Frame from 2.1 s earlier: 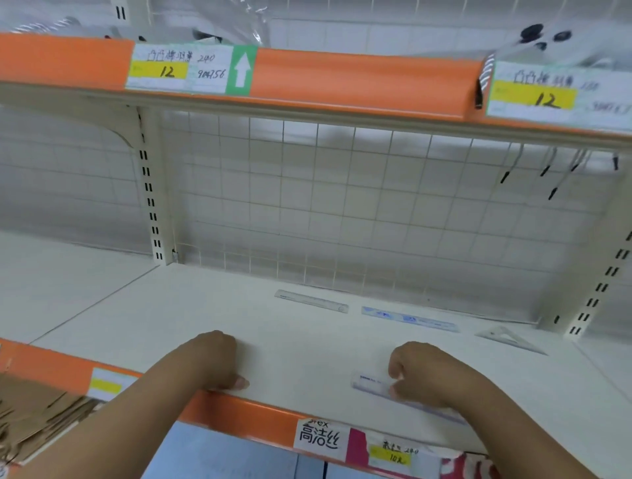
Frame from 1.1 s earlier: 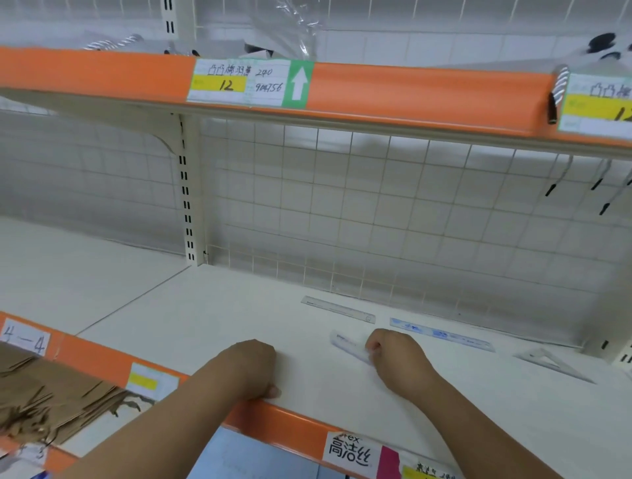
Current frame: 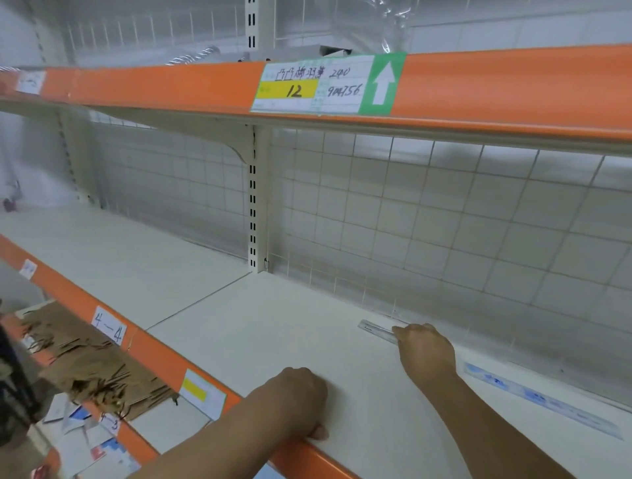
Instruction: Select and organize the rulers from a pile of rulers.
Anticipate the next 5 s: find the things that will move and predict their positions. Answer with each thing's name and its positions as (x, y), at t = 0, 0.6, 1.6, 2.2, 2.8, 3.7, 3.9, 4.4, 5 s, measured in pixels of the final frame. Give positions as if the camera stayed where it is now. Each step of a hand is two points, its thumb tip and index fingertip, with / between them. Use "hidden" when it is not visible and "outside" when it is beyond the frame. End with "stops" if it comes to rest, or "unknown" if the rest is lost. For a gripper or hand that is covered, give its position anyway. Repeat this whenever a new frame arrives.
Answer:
left hand: (321, 424)/(309, 394) (324, 423)/(308, 395) (472, 457)/(459, 426) outside unknown
right hand: (415, 353)/(402, 347) (391, 338)/(390, 340) (511, 461)/(523, 475) unknown

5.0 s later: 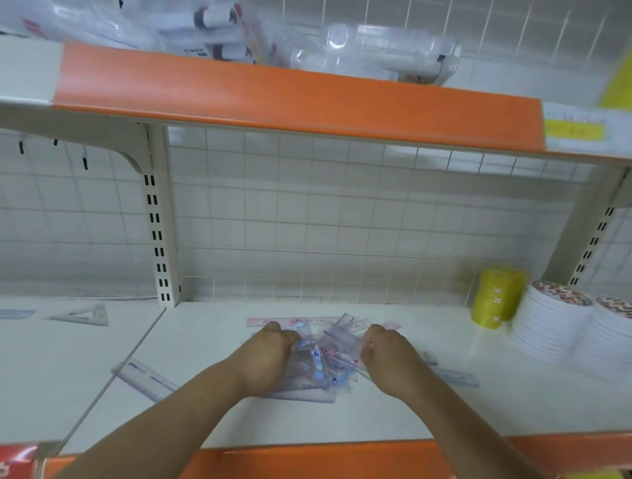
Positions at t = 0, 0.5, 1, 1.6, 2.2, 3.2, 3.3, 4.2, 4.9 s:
blue-patterned set square: (308, 361) (265, 363) (43, 411) outside outside outside outside outside outside
clear purple-tinted ruler: (355, 349) (319, 346) (131, 369) outside outside outside outside outside outside
left hand: (291, 345)/(296, 344) (256, 371)/(249, 349) (11, 422)/(21, 374) outside outside outside outside outside outside
right hand: (368, 348)/(367, 344) (325, 354)/(322, 344) (131, 372)/(148, 346) outside outside outside outside outside outside

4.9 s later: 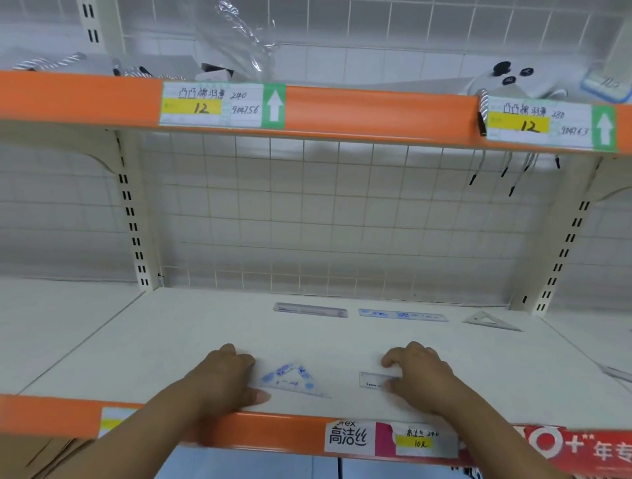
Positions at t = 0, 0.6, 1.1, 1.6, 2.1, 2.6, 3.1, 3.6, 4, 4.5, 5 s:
blue-patterned set square: (289, 380) (292, 379) (289, 375) (279, 362) (273, 362) (274, 323) (249, 318) (233, 323) (229, 329) stops
clear purple-tinted ruler: (415, 385) (383, 379) stops
left hand: (271, 391)/(254, 374) (234, 386)/(214, 372) (234, 386)/(213, 376) (233, 394)/(211, 379) (233, 392)/(211, 377) (233, 392)/(211, 378) (231, 395)/(206, 376) (229, 397)/(204, 377) (229, 396)/(205, 376) (229, 394)/(205, 376) (267, 383)/(246, 367)
right hand: (382, 378)/(379, 356) (316, 366)/(309, 370) (291, 375)/(288, 368) (282, 358)/(279, 354) (277, 361)/(283, 350) (279, 323)/(279, 316) (260, 326)/(252, 308) (251, 328)/(237, 320) (255, 325)/(232, 323) (246, 327)/(237, 311) (320, 339)/(315, 328)

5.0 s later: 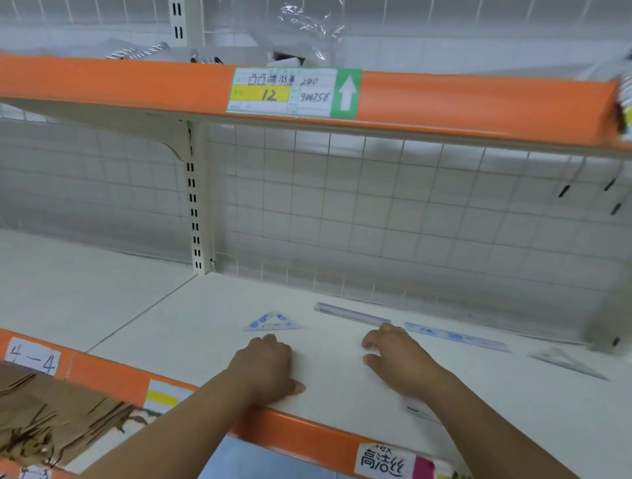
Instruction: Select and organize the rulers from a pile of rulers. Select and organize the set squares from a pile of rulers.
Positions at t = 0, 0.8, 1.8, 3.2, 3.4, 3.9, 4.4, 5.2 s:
clear purple-tinted ruler: (427, 414) (472, 426) (361, 339) (349, 314) stops
left hand: (302, 385)/(283, 364) (379, 411)/(365, 368) (324, 379)/(309, 345) (289, 369)/(271, 347) (295, 371)/(277, 346) (320, 384)/(314, 354) (447, 436)/(432, 394) outside
right hand: (361, 349)/(357, 336) (465, 422)/(468, 413) (357, 343)/(359, 331) (350, 311)/(348, 304) (349, 314)/(348, 311) (358, 357)/(380, 373) (485, 419)/(511, 440) outside

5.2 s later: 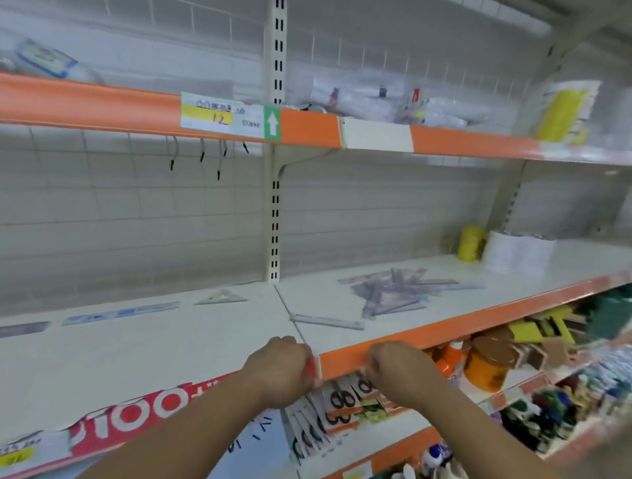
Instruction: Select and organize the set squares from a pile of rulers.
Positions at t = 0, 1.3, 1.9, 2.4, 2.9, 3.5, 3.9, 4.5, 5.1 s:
pink-patterned clear ruler: hidden (409, 283) (409, 283) (409, 283) (409, 283) (416, 282) (420, 276) (430, 277) (410, 284)
short clear ruler: hidden hidden hidden hidden hidden (397, 298) (399, 292) (400, 290) (368, 306)
left hand: (320, 375)/(311, 360) (399, 304)/(388, 302) (403, 308)/(388, 303) (401, 306)/(387, 302) (401, 308)/(389, 304) (389, 299)/(383, 299) (395, 297)/(389, 303) (393, 290)/(384, 290) (366, 299)/(357, 295)
right hand: (365, 362)/(382, 372) (429, 281)/(425, 279) (417, 288)/(412, 286) (424, 288)/(421, 289) (423, 288)/(424, 290) (430, 285)/(436, 285) (432, 280)/(429, 281) (437, 280)/(437, 284) (422, 283)/(409, 283)

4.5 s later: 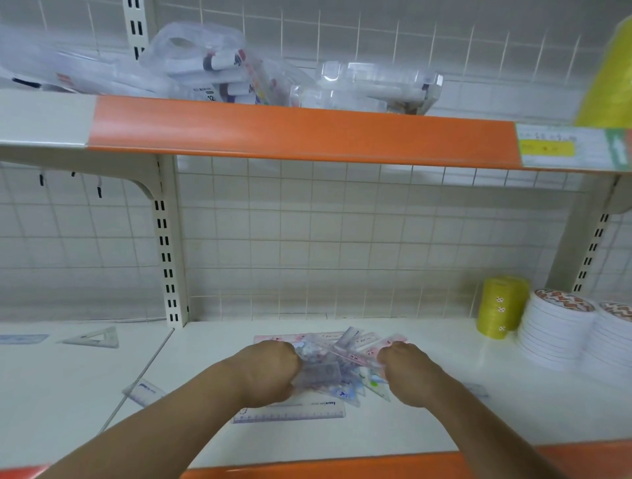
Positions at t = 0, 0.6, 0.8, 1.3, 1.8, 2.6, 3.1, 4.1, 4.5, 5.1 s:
pink-patterned clear ruler: (367, 361) (331, 367) (303, 370) (126, 418) outside outside outside outside outside outside
short clear ruler: (306, 375) (230, 395) (186, 398) outside outside outside outside outside outside outside
left hand: (287, 374)/(281, 370) (223, 386)/(226, 372) (174, 398)/(183, 374) outside outside outside outside outside outside outside
right hand: (392, 366)/(387, 373) (360, 366)/(346, 361) (329, 369)/(320, 363) (200, 408)/(183, 419) outside outside outside outside outside outside

